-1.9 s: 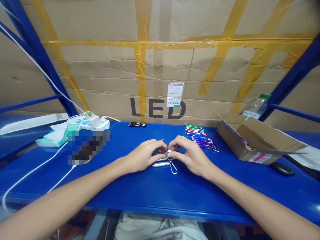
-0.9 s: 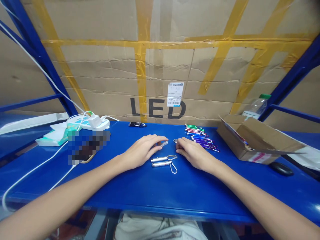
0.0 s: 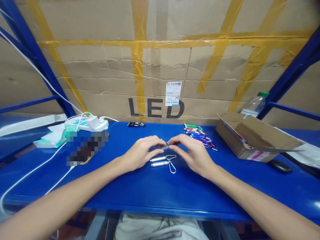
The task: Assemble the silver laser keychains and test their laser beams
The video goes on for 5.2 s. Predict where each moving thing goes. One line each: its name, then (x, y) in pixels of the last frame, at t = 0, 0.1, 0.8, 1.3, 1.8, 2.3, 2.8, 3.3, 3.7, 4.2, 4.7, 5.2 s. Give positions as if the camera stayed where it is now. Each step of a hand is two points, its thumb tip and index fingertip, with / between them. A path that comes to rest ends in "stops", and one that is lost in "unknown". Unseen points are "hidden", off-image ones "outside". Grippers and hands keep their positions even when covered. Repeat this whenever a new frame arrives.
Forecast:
silver laser keychain: (164, 147) (163, 147) (163, 148) (164, 150) (163, 145) (163, 143) (159, 150) (157, 144) (158, 140) (163, 147) (162, 144) (158, 138)
left hand: (164, 150)/(166, 147) (164, 150)/(167, 147) (166, 151)/(168, 149) (166, 154)/(169, 151) (163, 148)/(166, 146) (163, 148)/(166, 144) (158, 148)/(161, 149) (157, 144)/(161, 144) (159, 142)/(162, 142) (165, 150)/(165, 147) (164, 148)/(164, 145) (160, 141)/(160, 138)
right hand: (171, 146)/(168, 145) (171, 147)/(168, 147) (170, 147)/(169, 149) (171, 149)/(170, 153) (171, 146)/(170, 143) (171, 149)/(166, 146) (172, 147)/(169, 148) (169, 152)/(163, 151) (169, 154)/(170, 156) (171, 147)/(169, 148) (173, 144)/(169, 142) (168, 154)/(163, 155)

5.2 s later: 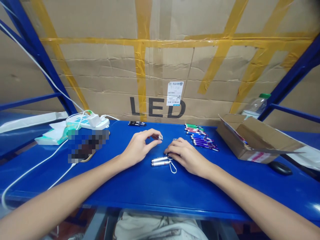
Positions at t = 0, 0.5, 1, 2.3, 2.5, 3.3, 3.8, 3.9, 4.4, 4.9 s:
silver laser keychain: (159, 137) (162, 142) (163, 147) (158, 134) (160, 135) (163, 144) (164, 143) (164, 142) (161, 141) (163, 143)
button cell battery: (162, 139) (162, 139) (162, 139) hidden hidden (171, 141) (168, 141) hidden hidden hidden
left hand: (161, 141)/(161, 138) (162, 146)/(163, 143) (165, 151)/(167, 148) (160, 138)/(160, 135) (161, 139)/(161, 136) (164, 148)/(166, 144) (164, 147)/(166, 144) (164, 145)/(166, 142) (163, 145)/(165, 137) (164, 146)/(165, 144)
right hand: (169, 153)/(163, 154) (171, 148)/(171, 150) (171, 149)/(168, 151) (171, 145)/(165, 144) (174, 144)/(171, 145) (173, 141)/(174, 144) (173, 142)/(170, 143) (178, 137)/(173, 135) (180, 142)/(175, 142) (172, 141)/(172, 142)

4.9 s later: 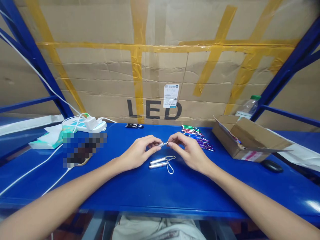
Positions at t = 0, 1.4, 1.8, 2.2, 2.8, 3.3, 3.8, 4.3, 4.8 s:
silver laser keychain: (161, 145) (164, 152) (161, 149) (160, 145) (158, 143) (161, 147) (161, 149) (162, 147) (160, 145)
keychain clasp loop: hidden hidden hidden (173, 148) (173, 143) (170, 144) (166, 146) stops
small silver end cap: (166, 143) (166, 153) (166, 149) (165, 146) (161, 143) (164, 146) hidden hidden hidden
left hand: (162, 147)/(163, 145) (161, 154)/(165, 155) (163, 151)/(165, 151) (162, 147)/(164, 146) (160, 145)/(160, 144) (163, 148)/(163, 147) (164, 151)/(165, 150) (165, 150)/(165, 149) (162, 146)/(162, 144)
right hand: (169, 142)/(169, 144) (166, 152)/(169, 155) (165, 146)/(169, 153) (171, 140)/(171, 144) (175, 143)/(177, 146) (169, 147)/(167, 148) (169, 150)/(163, 147) (171, 151)/(162, 141) (168, 148)/(161, 148)

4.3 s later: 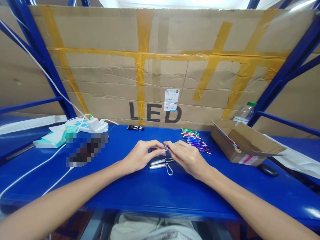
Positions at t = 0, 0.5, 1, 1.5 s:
right hand: (171, 152)/(162, 142) (168, 149)/(161, 149) (168, 149)/(162, 143) (166, 148)/(167, 152)

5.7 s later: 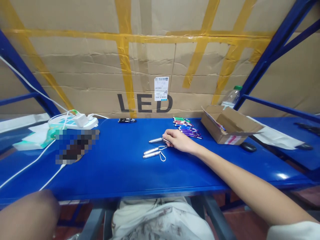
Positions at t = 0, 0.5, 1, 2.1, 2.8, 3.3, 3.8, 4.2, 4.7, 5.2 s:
silver laser keychain: (156, 140) (154, 140) (156, 141) (149, 143) (151, 143) (162, 131) (158, 140) (158, 141) (160, 140) (162, 138)
silver laser keychain: (151, 151) (151, 151) (151, 151) (148, 145) (151, 147) (153, 144) stops
silver laser keychain: (151, 155) (151, 155) (151, 155) (147, 147) (152, 149) (154, 146) stops
right hand: (161, 135)/(166, 141) (162, 135)/(166, 142) (163, 137)/(164, 139) (157, 144)/(155, 143) (157, 148)/(157, 149) (161, 133)/(159, 137) (158, 143)/(155, 146) (158, 141)/(155, 144) (159, 141)/(157, 142) (161, 140)/(159, 141)

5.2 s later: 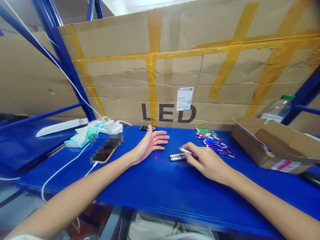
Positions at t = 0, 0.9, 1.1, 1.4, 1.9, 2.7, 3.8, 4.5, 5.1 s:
silver laser keychain: (186, 151) (181, 163) (185, 153) (184, 156) (186, 152) (185, 156) (183, 152) (184, 153) (183, 154)
right hand: (185, 153)/(182, 154) (181, 165)/(179, 167) (184, 156)/(182, 156) (184, 158)/(182, 159) (185, 154)/(183, 156) (184, 156)/(184, 157) (184, 157)/(178, 153) stops

